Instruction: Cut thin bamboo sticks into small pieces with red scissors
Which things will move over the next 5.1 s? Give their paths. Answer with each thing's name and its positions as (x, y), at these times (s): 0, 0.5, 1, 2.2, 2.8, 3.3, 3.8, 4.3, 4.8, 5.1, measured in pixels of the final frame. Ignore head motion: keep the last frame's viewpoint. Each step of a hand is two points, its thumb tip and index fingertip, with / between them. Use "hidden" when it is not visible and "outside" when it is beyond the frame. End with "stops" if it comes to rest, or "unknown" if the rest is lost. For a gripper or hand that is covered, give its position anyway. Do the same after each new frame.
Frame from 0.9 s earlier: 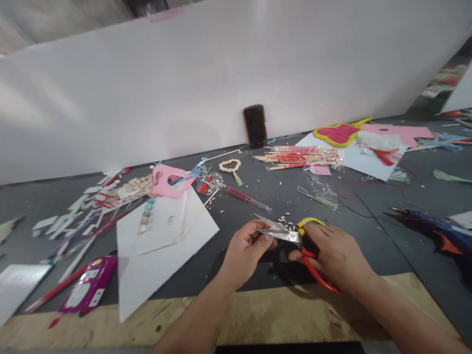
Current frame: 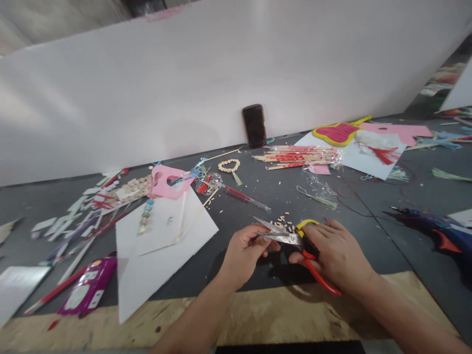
right hand: (293, 248)/(308, 246) (291, 247)/(305, 241) (292, 248)/(305, 241) (292, 247)/(304, 239) (291, 247)/(302, 239) (291, 254)/(301, 239) (292, 250)/(306, 244) stops

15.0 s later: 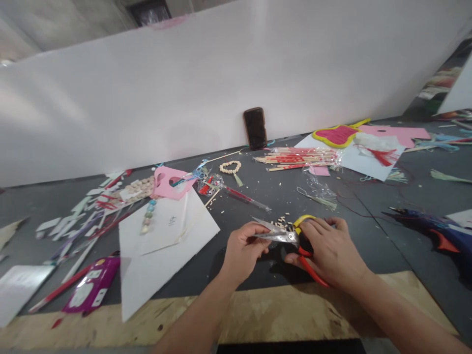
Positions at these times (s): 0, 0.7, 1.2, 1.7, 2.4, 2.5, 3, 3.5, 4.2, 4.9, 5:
right hand: (290, 249)/(301, 236) (291, 246)/(305, 243) (291, 250)/(298, 232) (293, 246)/(305, 243) (291, 250)/(300, 235) (291, 250)/(300, 235) (293, 246)/(306, 244) (290, 250)/(301, 234) (294, 246)/(305, 242) stops

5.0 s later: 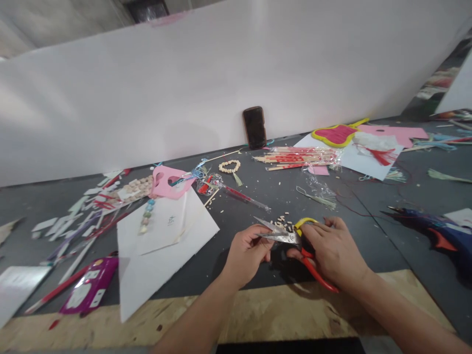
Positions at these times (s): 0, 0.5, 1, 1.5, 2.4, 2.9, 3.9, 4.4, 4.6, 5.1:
right hand: (294, 245)/(306, 243) (292, 247)/(304, 240) (294, 245)/(302, 238) (292, 242)/(305, 239) (294, 243)/(306, 241) (291, 245)/(301, 232) (294, 241)/(305, 236) (295, 243)/(304, 239) (296, 243)/(306, 244) (296, 246)/(308, 245)

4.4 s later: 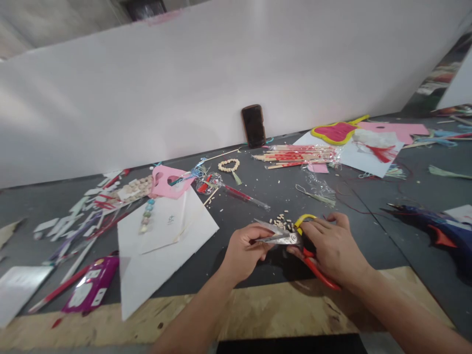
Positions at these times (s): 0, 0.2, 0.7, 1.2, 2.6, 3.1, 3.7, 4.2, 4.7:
left hand: (277, 241)/(276, 244) (277, 239)/(277, 244) (273, 237)/(279, 238) (280, 239)/(276, 251) (278, 239)/(280, 251) (275, 231)/(272, 238) (276, 240)/(276, 240) (279, 235)/(276, 240) (275, 232)/(274, 239)

